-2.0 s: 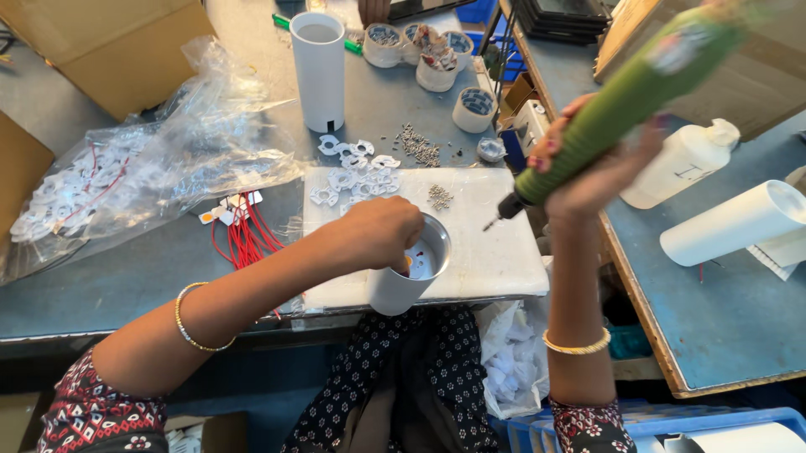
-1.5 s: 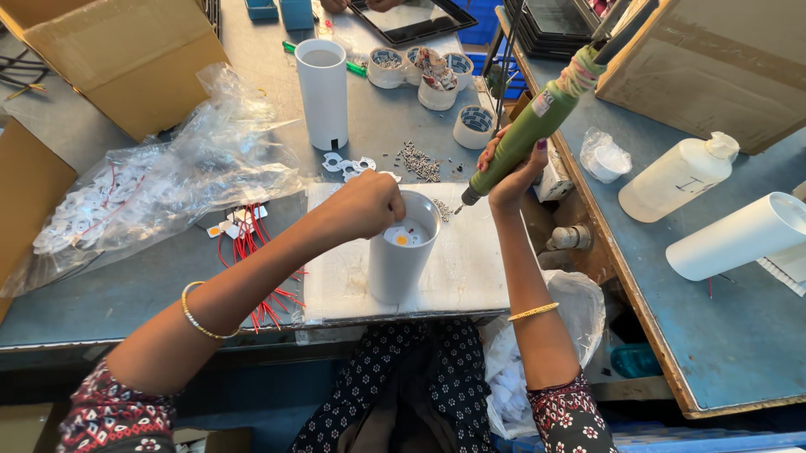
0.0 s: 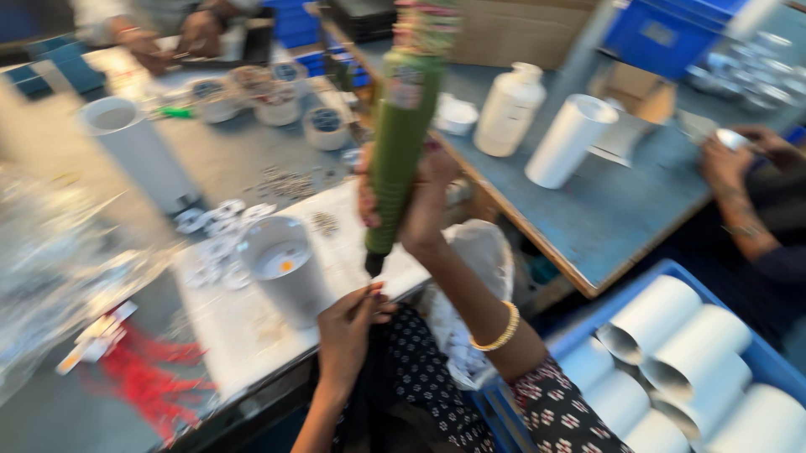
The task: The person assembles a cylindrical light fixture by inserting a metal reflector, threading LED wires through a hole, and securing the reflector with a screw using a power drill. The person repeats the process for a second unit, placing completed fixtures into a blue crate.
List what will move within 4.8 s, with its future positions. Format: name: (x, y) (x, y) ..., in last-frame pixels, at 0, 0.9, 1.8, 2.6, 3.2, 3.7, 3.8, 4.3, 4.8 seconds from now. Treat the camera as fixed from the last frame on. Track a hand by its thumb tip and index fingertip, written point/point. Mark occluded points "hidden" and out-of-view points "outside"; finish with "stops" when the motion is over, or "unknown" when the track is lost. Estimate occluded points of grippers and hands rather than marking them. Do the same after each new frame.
green electric screwdriver: (403, 145) (447, 140) (464, 155) (394, 145) (394, 163) (394, 159) (396, 158) (385, 163) (373, 163)
white cylindrical light housing: (285, 271) (285, 271) (274, 281) (306, 313) (322, 314) (323, 312) (323, 312) (319, 300) (321, 301)
small metal screw: (375, 284) (387, 310) (377, 360) (300, 312) (297, 309) hidden hidden hidden hidden
left hand: (374, 294)/(380, 284) (268, 272)/(174, 221) (326, 280)/(251, 236) (285, 305)/(301, 285) (300, 328)/(307, 301) (297, 326)/(309, 293) (299, 327)/(310, 301) (305, 306)/(311, 294) (311, 299)/(319, 290)
right hand: (446, 143)/(363, 169) (504, 122)/(420, 166) (542, 101)/(453, 154) (492, 125)/(378, 165) (483, 153)/(376, 195) (476, 152)/(369, 191) (478, 153)/(370, 191) (467, 164)/(365, 197) (448, 164)/(352, 197)

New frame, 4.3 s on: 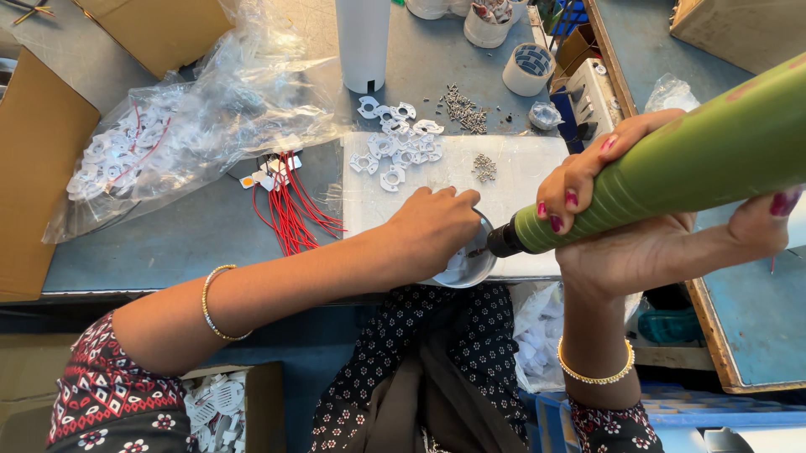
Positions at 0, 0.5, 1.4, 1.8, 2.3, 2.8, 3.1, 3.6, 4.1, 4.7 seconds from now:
green electric screwdriver: (674, 164) (647, 152) (617, 162) (623, 165) (662, 198) (691, 171) (649, 157) (603, 142) (585, 143) (611, 154)
left hand: (442, 249)/(453, 241) (452, 245)/(463, 242) (456, 238)/(465, 232) (452, 244)/(466, 235) (451, 250)/(467, 240) (455, 242)/(481, 241) (452, 224)/(471, 190) (452, 213)/(454, 181) (449, 212)/(449, 184) (446, 219)/(443, 192)
right hand: outside/(613, 188) (777, 207)/(594, 180) (719, 208)/(558, 188) (557, 180)/(551, 173) (542, 202)/(553, 200) (619, 166)/(627, 162) (566, 161)/(572, 159) (524, 155)/(536, 154) (506, 158)/(521, 152) (521, 153)/(530, 158)

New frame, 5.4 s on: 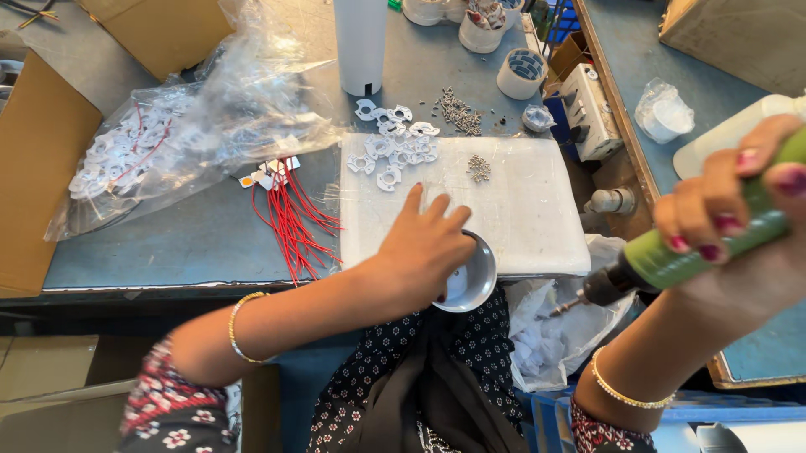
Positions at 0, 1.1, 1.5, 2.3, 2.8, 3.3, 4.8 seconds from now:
green electric screwdriver: (718, 226) (707, 123) (689, 62) stops
white cylindrical light housing: (458, 271) (449, 264) (453, 259) (448, 261) (449, 254) (449, 258) outside
left hand: (437, 277)/(450, 260) (422, 261)/(447, 240) (438, 273)/(437, 252) (420, 299)/(460, 254) (457, 305)/(449, 262) (437, 305)/(437, 262) (387, 243)/(394, 236)
right hand: (793, 176)/(756, 193) (589, 215)/(669, 177) (419, 302)/(463, 224) (419, 310)/(460, 228) (423, 297)/(456, 228) (419, 307)/(464, 229) (794, 255)/outside

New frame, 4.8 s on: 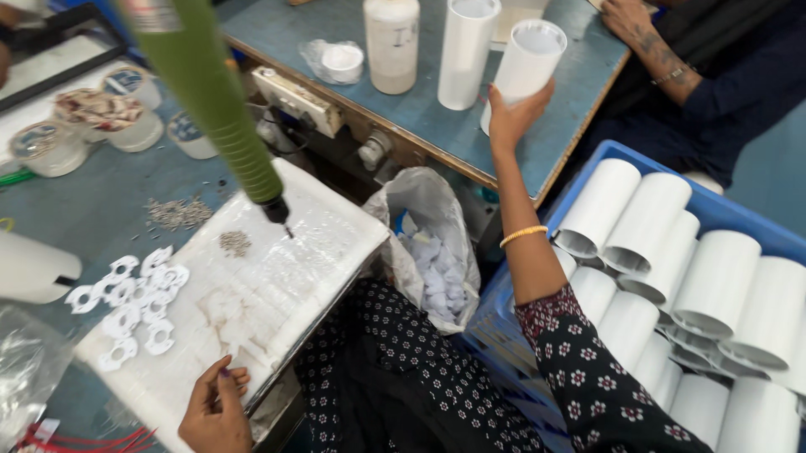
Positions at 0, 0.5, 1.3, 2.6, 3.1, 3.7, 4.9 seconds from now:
white cylindrical light housing: (520, 78) (484, 106) stops
white cylindrical light housing: (646, 223) (646, 223) (647, 227) (233, 274) (235, 277) (181, 326) (181, 326)
LED chip with red and black wires: hidden hidden hidden hidden (18, 427) (100, 448) (70, 167)
thin translucent liner scrap: hidden hidden hidden (229, 260) (227, 264) (161, 318) (161, 318)
left hand: (224, 373)/(228, 358) (217, 372)/(223, 359) (235, 366)/(238, 350) (111, 370)/(56, 385) (1, 425)/(2, 436) outside (71, 316)/(68, 308)
right hand: (488, 80)/(559, 66) (547, 127)/(608, 86) (638, 210)/(729, 188) (252, 328)/(241, 258) (247, 329)/(235, 264) (257, 324)/(233, 284) (209, 209)/(204, 193)

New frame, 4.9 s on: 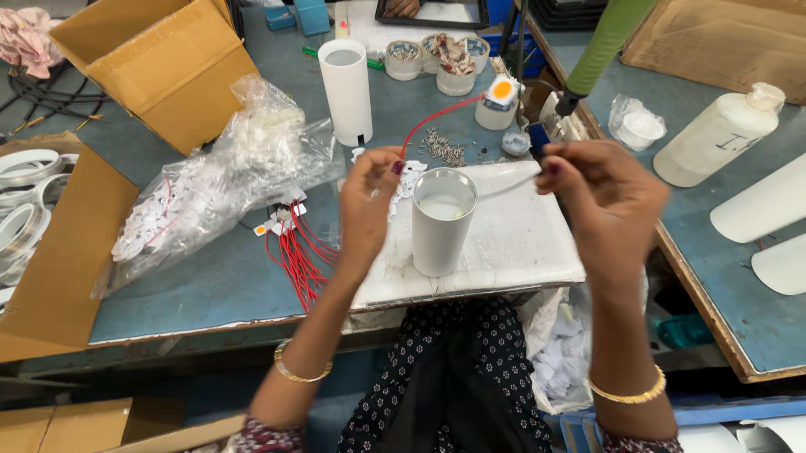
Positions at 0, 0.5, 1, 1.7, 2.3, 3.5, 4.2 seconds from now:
white cylindrical light housing: (442, 223) (451, 246) (472, 244) (476, 233) (444, 236) (460, 281) (471, 252)
LED chip with red and black wires: (501, 91) (544, 244) (537, 175) (487, 186) (429, 177) (509, 272) (561, 198)
thin translucent liner scrap: (442, 208) (451, 249) (483, 249) (540, 247) hidden hidden hidden
left hand: (400, 166)/(402, 161) (428, 223)/(430, 225) (473, 226)/(474, 223) (456, 212)/(455, 213) (422, 213)/(418, 215) (437, 266)/(433, 268) (455, 223)/(453, 224)
right hand: (556, 167)/(559, 156) (510, 291)/(479, 278) (491, 246)/(494, 231) (560, 258)/(576, 261) (613, 287)/(615, 283) (537, 281)/(538, 276) (556, 277)/(549, 262)

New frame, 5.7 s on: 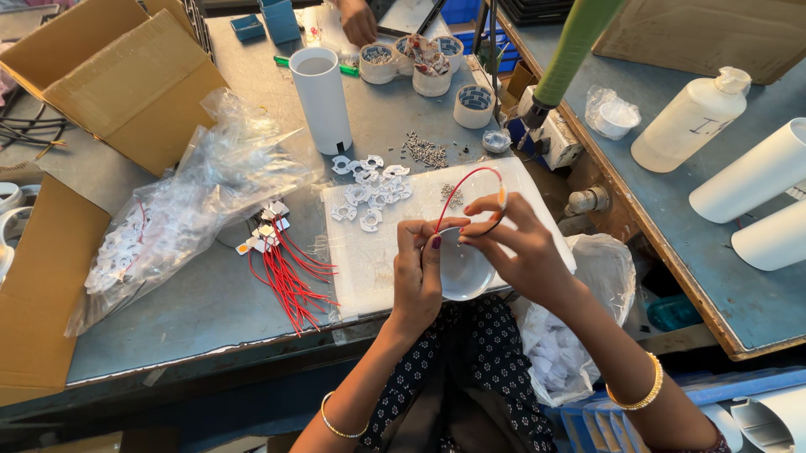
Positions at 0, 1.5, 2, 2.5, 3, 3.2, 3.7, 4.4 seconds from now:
white cylindrical light housing: (458, 262) (447, 266) (448, 267) (445, 266) (445, 267) (444, 268) (445, 270) (445, 251)
LED chip with red and black wires: (501, 195) (460, 197) (469, 201) (463, 199) (446, 203) (441, 215) (427, 277) hidden
left hand: (437, 236)/(436, 235) (439, 273)/(433, 264) (438, 269)/(434, 257) (441, 267)/(440, 258) (438, 274)/(437, 264) (433, 278)/(433, 268) (409, 270)/(386, 247) (430, 264)/(429, 254)
right hand: (468, 245)/(467, 231) (453, 248)/(451, 237) (455, 248)/(455, 240) (453, 246)/(451, 237) (449, 248)/(446, 234) (448, 249)/(447, 238) (455, 255)/(455, 251) (456, 239)/(452, 230)

